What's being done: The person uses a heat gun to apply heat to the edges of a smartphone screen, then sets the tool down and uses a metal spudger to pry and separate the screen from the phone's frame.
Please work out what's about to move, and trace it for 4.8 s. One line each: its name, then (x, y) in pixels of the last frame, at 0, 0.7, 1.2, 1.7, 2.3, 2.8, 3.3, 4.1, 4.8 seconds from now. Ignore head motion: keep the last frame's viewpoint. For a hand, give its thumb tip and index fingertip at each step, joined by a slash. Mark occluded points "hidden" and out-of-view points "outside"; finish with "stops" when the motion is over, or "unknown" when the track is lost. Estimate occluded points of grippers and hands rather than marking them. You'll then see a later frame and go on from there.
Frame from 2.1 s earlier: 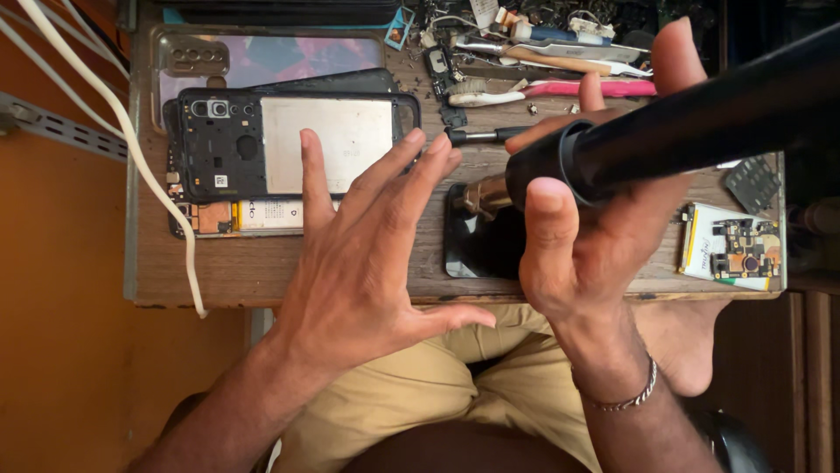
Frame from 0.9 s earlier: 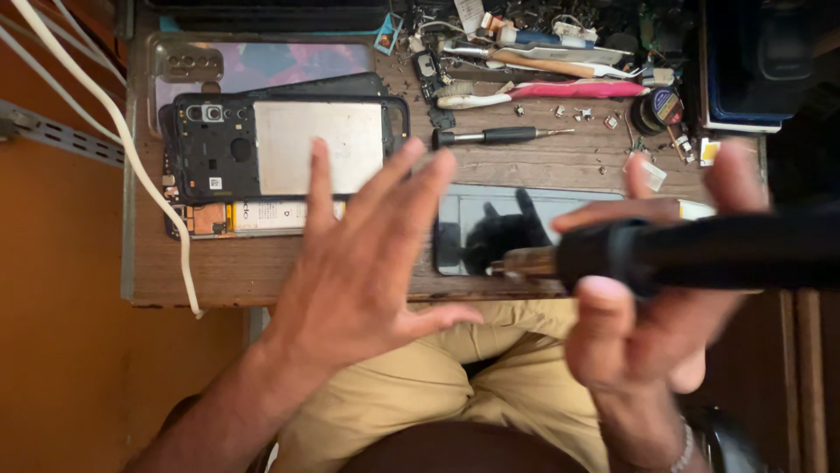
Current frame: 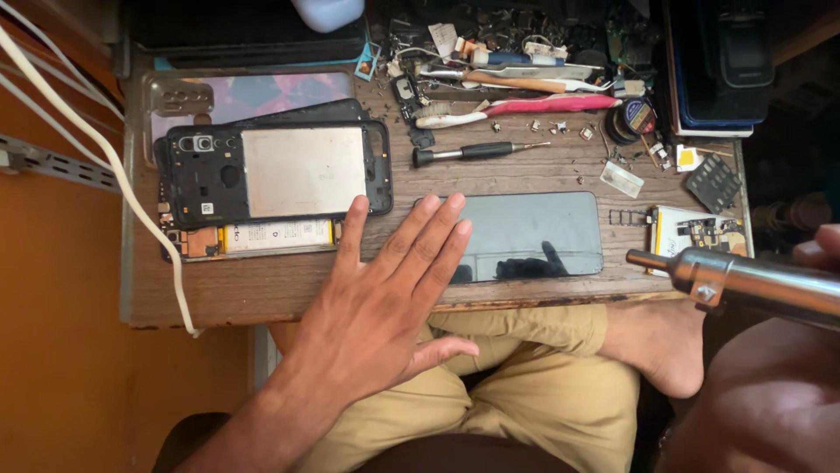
black heat gun with metal nozzle: (781, 289) (640, 399) (629, 320) (630, 311) (619, 328) (635, 321) (722, 314) (785, 302) (769, 231)
left hand: (478, 356)/(459, 225) (524, 449)/(532, 361) (387, 268)/(395, 221) (439, 297)/(391, 175) (437, 295)/(378, 168) (436, 293)/(379, 168) (431, 293)/(384, 168) (417, 303)/(391, 166) (418, 302)/(393, 166)
right hand: (803, 298)/(819, 291) (556, 389)/(632, 336) (567, 321)/(624, 273) (567, 315)/(630, 265) (541, 331)/(607, 276) (567, 323)/(630, 279) (659, 310)/(731, 286) (721, 300)/(794, 278) (702, 227)/(782, 197)

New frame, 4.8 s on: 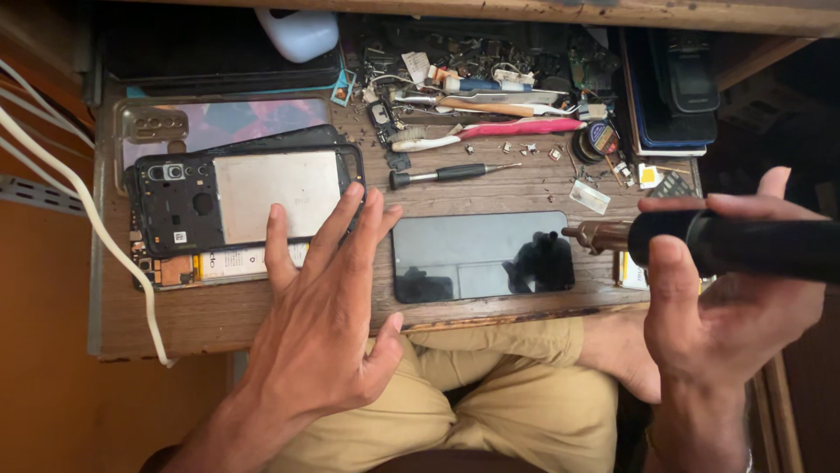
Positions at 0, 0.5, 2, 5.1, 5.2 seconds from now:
black heat gun with metal nozzle: (715, 244) (669, 223) (554, 441) hidden hidden
right hand: (655, 243)/(724, 213) (589, 221)/(651, 196) (474, 435)/(585, 423) unknown

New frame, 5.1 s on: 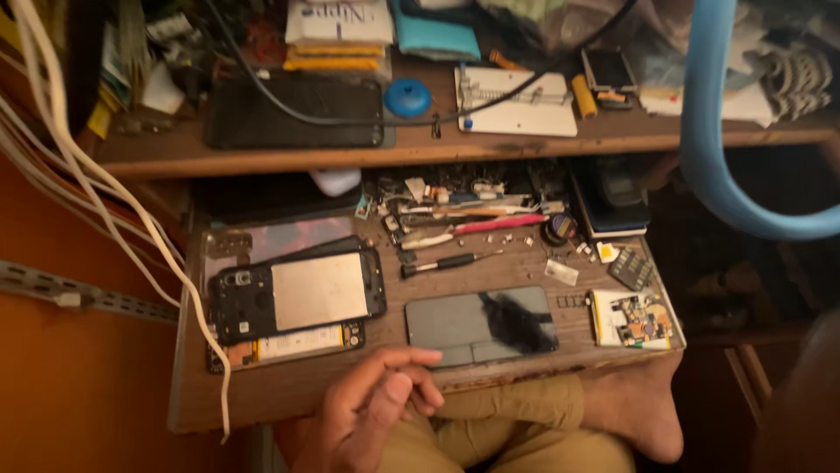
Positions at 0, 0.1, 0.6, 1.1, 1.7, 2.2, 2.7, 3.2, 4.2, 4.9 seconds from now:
black smartphone with dark screen: (480, 326) (480, 326) (477, 336) (478, 291) (506, 304) (500, 306) (506, 315) (440, 334) (411, 407) outside
thin flat metal pry blade: (560, 272) (560, 272) (560, 272) (560, 272) (565, 282) (553, 275) hidden hidden hidden (565, 441)
left hand: (398, 375)/(429, 365) (403, 372)/(430, 359) (408, 361)/(417, 333) (471, 332)/(443, 259) (509, 291)/(520, 236) (509, 303)/(507, 252) (519, 311)/(519, 261) (413, 283)/(419, 234) (390, 327)/(427, 292) (474, 443)/(480, 426)
right hand: (735, 168)/(784, 87) (609, 321)/(628, 240) (506, 380)/(486, 303) (483, 344)/(541, 281) (607, 298)/(616, 284) (583, 295)/(593, 286) (576, 302)/(576, 289) (584, 296)/(586, 286) (588, 343)/(593, 320) (579, 445)/(569, 417)

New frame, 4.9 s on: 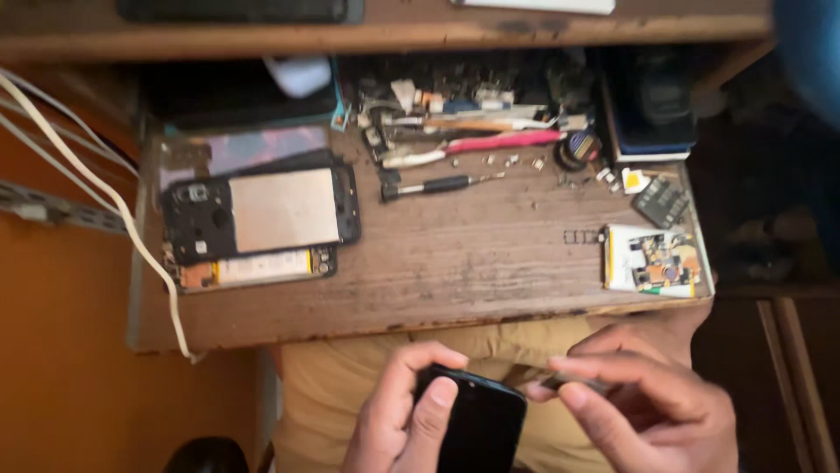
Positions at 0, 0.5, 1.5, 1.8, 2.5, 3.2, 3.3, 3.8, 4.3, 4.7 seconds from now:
black smartphone with dark screen: (475, 431) (479, 436) (469, 434) (471, 433) (474, 444) (496, 444) (499, 448) (504, 450) (503, 441) (497, 448)
thin flat metal pry blade: (556, 381) (517, 374) (506, 362) hidden hidden (512, 391) (514, 392) (511, 401) (526, 397) (524, 406)
left hand: (446, 383)/(457, 364) (456, 386)/(464, 365) (458, 383)/(462, 358) (458, 386)/(460, 358) (468, 405)/(465, 381) (497, 426)/(471, 394) (501, 428)/(472, 398) (492, 419)/(476, 403) (492, 409)/(473, 394) (488, 410)/(471, 400)
right hand: (567, 393)/(558, 361) (528, 387)/(530, 354) (528, 382)/(522, 342) (527, 387)/(523, 348) (529, 404)/(517, 369) (533, 406)/(512, 380) (535, 407)/(511, 383) (533, 427)/(508, 399) (540, 421)/(522, 386) (543, 427)/(530, 393)

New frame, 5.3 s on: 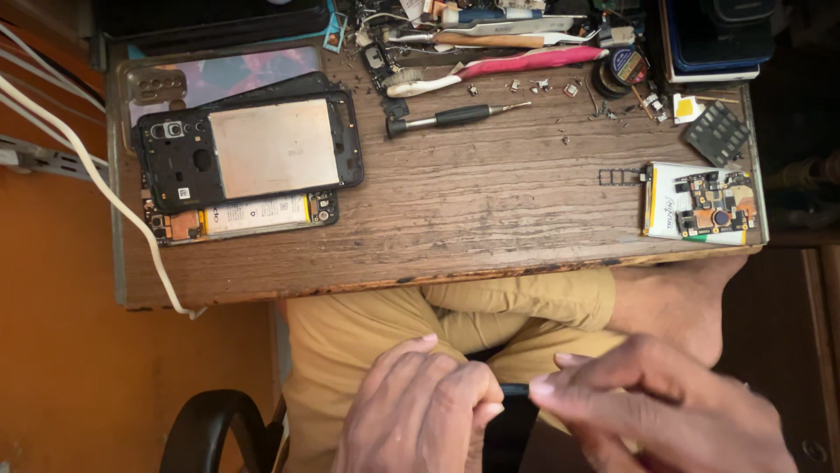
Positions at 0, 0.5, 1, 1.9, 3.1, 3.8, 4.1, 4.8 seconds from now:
black smartphone with dark screen: (509, 431) (506, 435) (511, 439) (515, 449) (536, 452) (530, 453) (531, 455) (521, 448)
thin flat metal pry blade: hidden hidden (535, 391) (557, 394) (576, 398) (560, 421) (554, 430) (550, 419)
left hand: (492, 388)/(482, 379) (493, 389)/(480, 381) (488, 394)/(482, 388) (491, 400)/(480, 402) (511, 408)/(506, 403) (506, 409)/(501, 407) (512, 402)/(501, 412) (499, 391)/(484, 409)
right hand: (568, 421)/(550, 384) (556, 404)/(541, 377) (556, 412)/(537, 378) (557, 420)/(541, 395) (567, 419)/(545, 394) (575, 437)/(559, 402) (566, 446)/(548, 427) (564, 430)/(566, 393)

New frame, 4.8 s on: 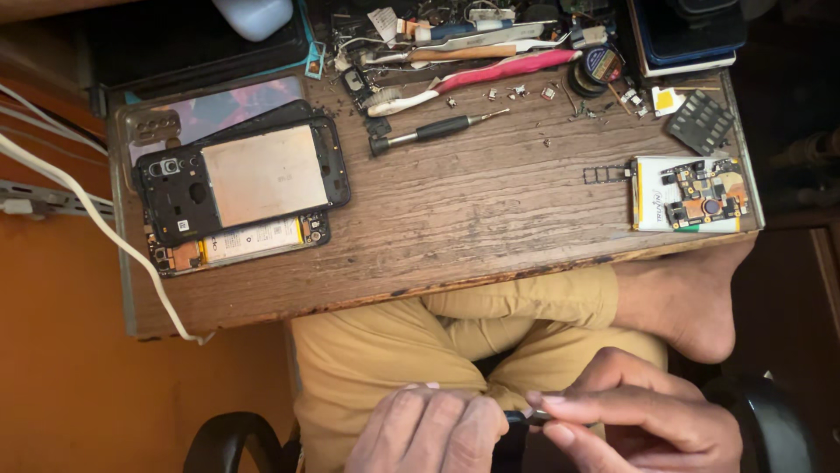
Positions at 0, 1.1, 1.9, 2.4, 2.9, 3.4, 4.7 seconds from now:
black smartphone with dark screen: (512, 447) (514, 456) (512, 461) (499, 464) outside outside outside
thin flat metal pry blade: (539, 417) (544, 433) (534, 434) (560, 405) (556, 400) (566, 424) outside
left hand: (488, 391)/(474, 410) (493, 412)/(483, 427) (495, 404)/(482, 417) (485, 427)/(484, 405) (480, 420)/(484, 394) (475, 458)/(484, 437) (476, 451)/(469, 470)
right hand: (555, 427)/(553, 389) (557, 427)/(560, 399) (572, 461)/(552, 411) (549, 419)/(536, 383) (545, 401)/(537, 376) (556, 433)/(541, 407) outside/(535, 463)

